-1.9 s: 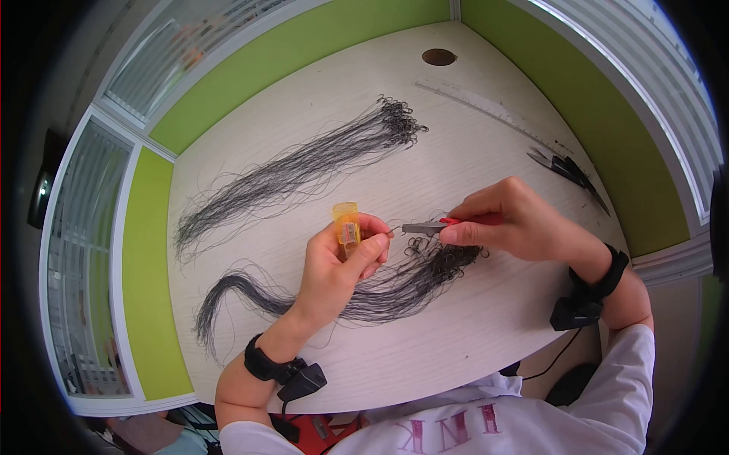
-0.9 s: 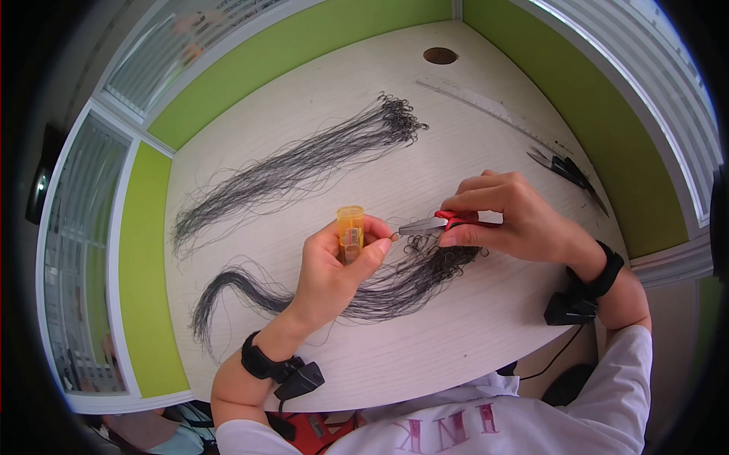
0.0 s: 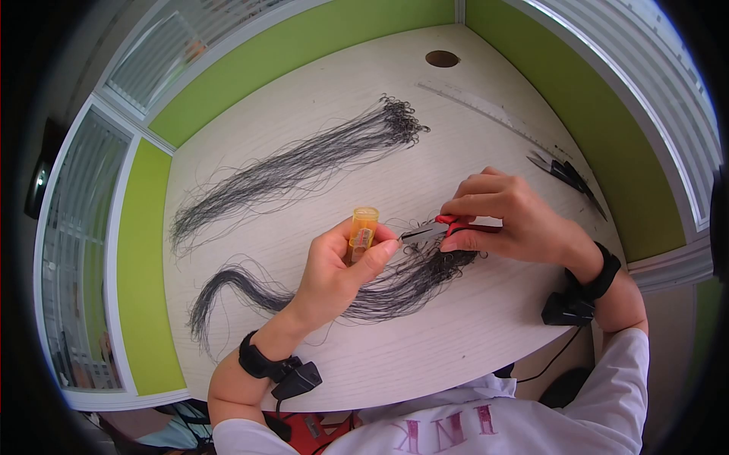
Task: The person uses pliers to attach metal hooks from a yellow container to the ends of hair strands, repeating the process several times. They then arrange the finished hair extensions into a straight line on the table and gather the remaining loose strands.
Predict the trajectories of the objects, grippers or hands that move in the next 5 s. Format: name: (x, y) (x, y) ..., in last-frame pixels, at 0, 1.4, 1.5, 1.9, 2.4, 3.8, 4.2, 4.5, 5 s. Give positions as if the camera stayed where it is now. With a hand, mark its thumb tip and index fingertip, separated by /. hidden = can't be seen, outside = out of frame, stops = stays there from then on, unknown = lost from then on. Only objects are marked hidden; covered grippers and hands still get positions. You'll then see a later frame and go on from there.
yellow lighter: (362, 233) (366, 241) (376, 250) (381, 245) (319, 193) (403, 245) (405, 246) (408, 250) (364, 222)
red and black pliers: (451, 226) (449, 209) (452, 200) (452, 211) (452, 221) (447, 209) (448, 219) (445, 222) (487, 150)
single black strand with metal hook: (401, 238) (396, 202) (402, 191) (399, 205) (383, 219) (403, 209) (405, 210) (403, 215) (424, 157)
left hand: (392, 246)/(394, 242) (398, 246)/(390, 243) (406, 260)/(404, 261) (403, 252)/(402, 242) (332, 196)/(329, 180) (403, 261)/(399, 237) (399, 261)/(398, 238) (403, 264)/(402, 242) (378, 229)/(375, 219)
right hand: (446, 252)/(451, 222) (434, 221)/(444, 216) (441, 210)/(449, 211) (444, 230)/(447, 213) (444, 245)/(450, 217) (440, 219)/(455, 225) (440, 212)/(462, 250) (435, 214)/(470, 254) (479, 133)/(488, 174)

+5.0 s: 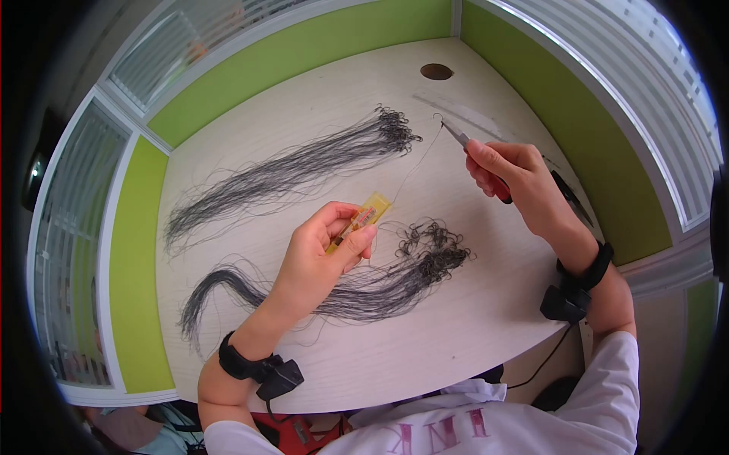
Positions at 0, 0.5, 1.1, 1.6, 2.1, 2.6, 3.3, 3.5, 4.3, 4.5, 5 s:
yellow lighter: (359, 223) (198, 200) (182, 211) (179, 203) (168, 195) (195, 201) (284, 236) stops
red and black pliers: (476, 157) (456, 154) (449, 162) (453, 166) (477, 163) (489, 165) (489, 172) stops
single black strand with metal hook: (417, 163) (301, 174) (283, 189) (282, 188) hidden hidden hidden hidden hidden hidden hidden
left hand: (372, 229)/(369, 221) (206, 207)/(204, 201) (186, 221)/(184, 217) (179, 213)/(179, 215) (153, 193)/(156, 198) (195, 205)/(197, 211) (297, 245)/(288, 221) (345, 180)/(339, 152) (376, 147)/(371, 142) (379, 143)/(373, 140) (382, 138)/(375, 134)
right hand: (469, 141)/(477, 180) (431, 134)/(449, 169) (415, 153)/(437, 171) (420, 156)/(444, 180) (468, 176)/(464, 181) (489, 178)/(480, 180) (477, 173)/(480, 142) (479, 145)/(484, 121) (493, 148)/(495, 133) stops

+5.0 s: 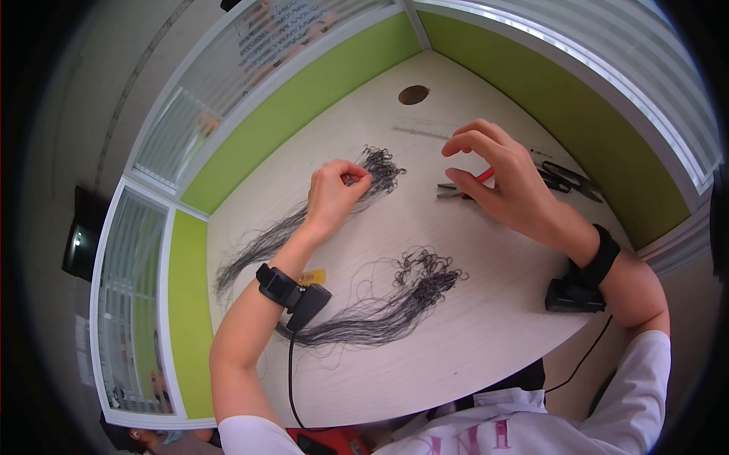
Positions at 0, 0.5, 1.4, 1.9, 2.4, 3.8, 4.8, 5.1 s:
bundle of black strands with hooks: (298, 217) (294, 222) (296, 220) (315, 223) (313, 216) (303, 200) (274, 229) (275, 227)
left hand: (369, 180)/(363, 177) (363, 187)/(360, 183) (371, 190)/(366, 186) (361, 199)/(348, 166) (352, 186)/(346, 176) (333, 153)/(327, 146) (342, 151)/(341, 145) (341, 149)/(342, 145)
right hand: (455, 172)/(454, 154) (456, 174)/(455, 156) (456, 176)/(453, 157) (457, 174)/(451, 155) (456, 177)/(454, 156) (456, 175)/(454, 153) (347, 143)/(344, 123) (353, 157)/(346, 144)

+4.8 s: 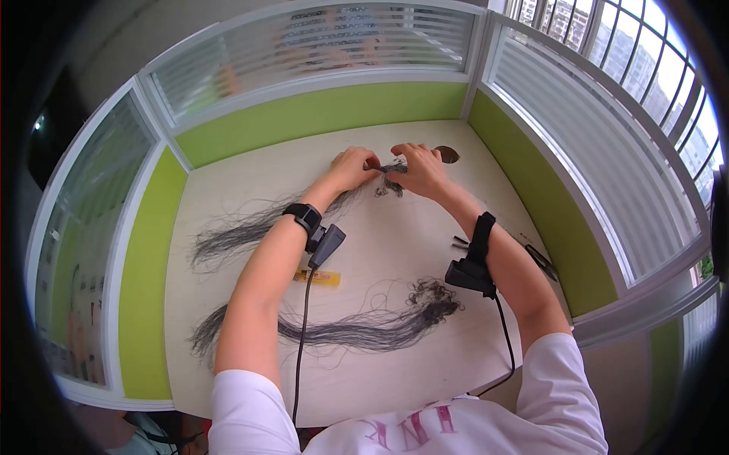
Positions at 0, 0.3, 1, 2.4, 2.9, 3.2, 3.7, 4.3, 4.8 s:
bundle of black strands with hooks: (285, 216) (282, 214) (285, 215) (285, 194) (295, 189) (288, 192) (290, 192) (298, 190) (299, 190)
left hand: (376, 173)/(375, 167) (377, 172)/(377, 168) (378, 179)/(376, 174) (366, 185)/(364, 171) (236, 200)/(234, 199) (189, 217)/(188, 215) (380, 182)/(382, 172) (380, 175)/(381, 171) (381, 174)/(381, 172)
right hand: (393, 172)/(395, 153) (383, 183)/(380, 169) (395, 172)/(392, 174) (395, 174)/(392, 177) (395, 174)/(394, 176) (398, 173)/(396, 177) (395, 173)/(395, 175) (403, 170)/(394, 168) (411, 185)/(396, 181)

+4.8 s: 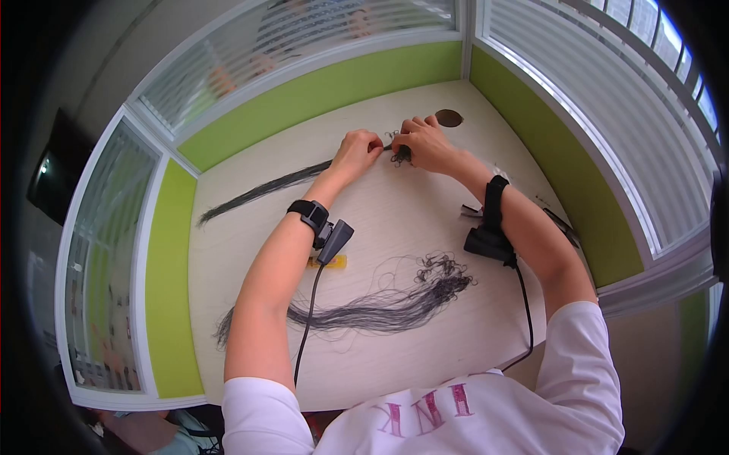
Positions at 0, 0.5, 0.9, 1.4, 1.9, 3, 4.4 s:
yellow lighter: (328, 263) (328, 263) (328, 263) (328, 263) (324, 254) (361, 224) (354, 225)
wavy bundle of black strands with hooks: (347, 316) (347, 316) (347, 316) (347, 316) (347, 316) (347, 316) (371, 311)
left hand: (380, 148)/(380, 146) (379, 150)/(377, 145) (378, 150)/(379, 137) (352, 199)/(347, 191) (324, 266)/(330, 251) (360, 231)/(363, 225) (386, 315)/(394, 305)
right hand: (413, 155)/(397, 153) (454, 140)/(422, 131) (484, 183)/(462, 168) (461, 236)/(454, 209) (445, 257)/(440, 247) (464, 303)/(455, 296) (423, 291)/(422, 287)

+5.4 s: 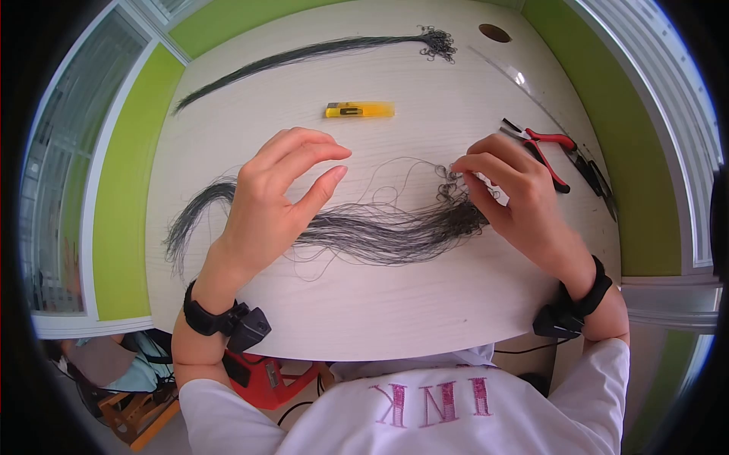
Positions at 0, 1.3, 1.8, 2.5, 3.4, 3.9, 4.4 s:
red and black pliers: (538, 143) (538, 143) (538, 143) (538, 143) (472, 100) (472, 109) (472, 111)
wavy bundle of black strands with hooks: (336, 231) (296, 215) (324, 197) (358, 196) (292, 211) stops
left hand: (333, 179)/(337, 163) (217, 226)/(219, 215) (144, 226)/(144, 204) (355, 205)/(367, 195) (399, 156)/(392, 152) (397, 165)/(394, 160) (399, 169)/(399, 162)
right hand: (472, 186)/(464, 171) (448, 198)/(446, 190) (442, 200)/(440, 187) (540, 181)/(553, 136) (469, 113)/(481, 92) (469, 125)/(479, 103) (469, 125)/(481, 102)

